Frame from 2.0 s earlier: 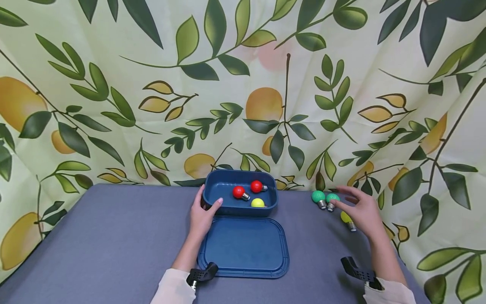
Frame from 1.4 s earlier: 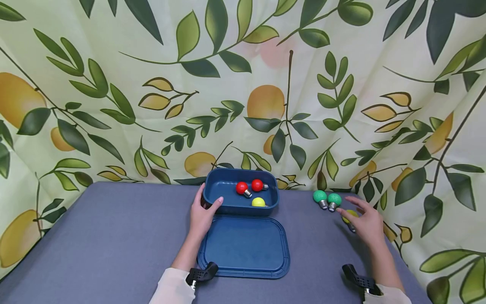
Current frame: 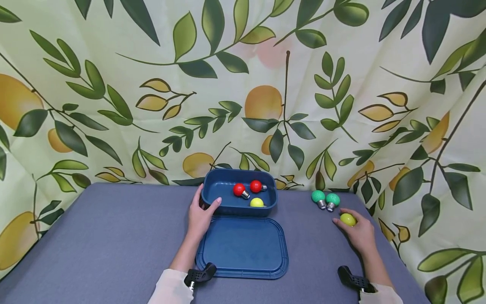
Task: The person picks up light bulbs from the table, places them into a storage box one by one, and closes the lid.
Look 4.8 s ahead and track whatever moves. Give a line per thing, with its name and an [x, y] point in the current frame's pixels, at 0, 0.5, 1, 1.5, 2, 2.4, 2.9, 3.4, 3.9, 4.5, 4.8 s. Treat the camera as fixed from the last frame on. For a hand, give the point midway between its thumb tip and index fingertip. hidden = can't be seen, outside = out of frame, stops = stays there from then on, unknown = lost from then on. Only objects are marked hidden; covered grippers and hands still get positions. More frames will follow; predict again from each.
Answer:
yellow light bulb: [348, 220] [341, 215] [309, 213] [285, 205] [271, 188] [261, 186] [252, 186] [243, 188] [238, 189] [239, 186] [239, 185]
right hand: [343, 216] [336, 211] [302, 213] [277, 206] [263, 191] [254, 190] [244, 190] [236, 192] [231, 194] [234, 189] [235, 187]

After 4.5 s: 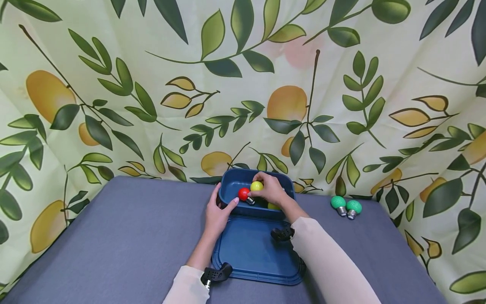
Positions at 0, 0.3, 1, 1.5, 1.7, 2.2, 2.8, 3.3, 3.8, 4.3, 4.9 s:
right hand: [252, 189] [252, 187] [252, 188] [253, 188] [259, 184] [294, 188] [327, 195] [343, 201] [350, 207] [354, 211] [354, 210]

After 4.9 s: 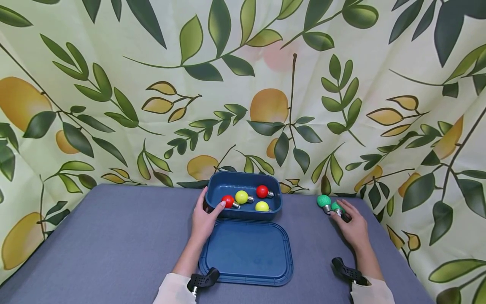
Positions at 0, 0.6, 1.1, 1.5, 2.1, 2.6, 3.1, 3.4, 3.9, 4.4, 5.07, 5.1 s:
green light bulb: [337, 207] [338, 209] [340, 206] [337, 198] [326, 189] [310, 187] [282, 188] [270, 184] [257, 181] [251, 184] stops
right hand: [339, 208] [338, 211] [340, 207] [337, 200] [324, 192] [309, 191] [280, 192] [266, 189] [253, 184] [247, 185] stops

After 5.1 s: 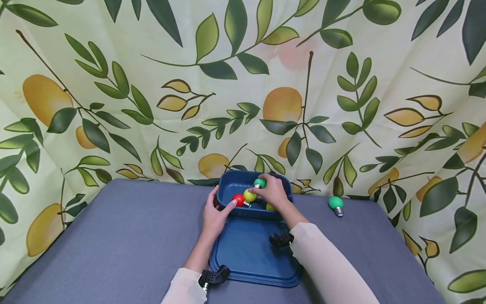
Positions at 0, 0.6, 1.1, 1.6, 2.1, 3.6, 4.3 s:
green light bulb: [336, 204] [336, 204] [336, 204] [336, 204] [336, 204] [336, 204] [327, 193]
right hand: [256, 185] [256, 186] [257, 187] [264, 185] [292, 183] [336, 205] [327, 191]

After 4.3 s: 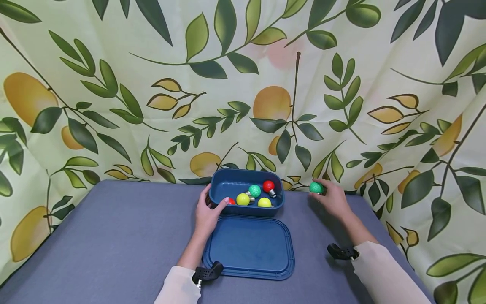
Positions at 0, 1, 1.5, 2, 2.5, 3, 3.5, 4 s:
green light bulb: [316, 188] [289, 166] [270, 165] [253, 169] [245, 177] [244, 182] [243, 184] [245, 185]
right hand: [315, 187] [286, 165] [267, 166] [250, 170] [242, 179] [241, 184] stops

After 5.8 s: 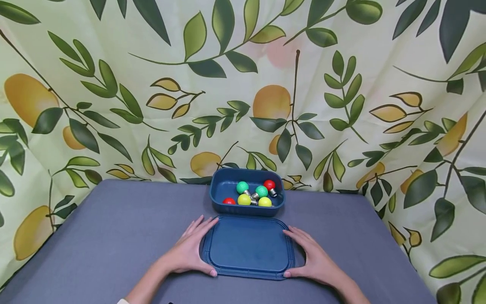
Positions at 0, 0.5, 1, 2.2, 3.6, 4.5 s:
blue storage box lid: [248, 247] [248, 247] [251, 235] [246, 174] [246, 192] [247, 189]
left hand: [220, 247] [219, 249] [210, 226] [191, 171] [220, 187] [224, 184]
right hand: [285, 252] [285, 258] [297, 235] [307, 177] [276, 192] [276, 189]

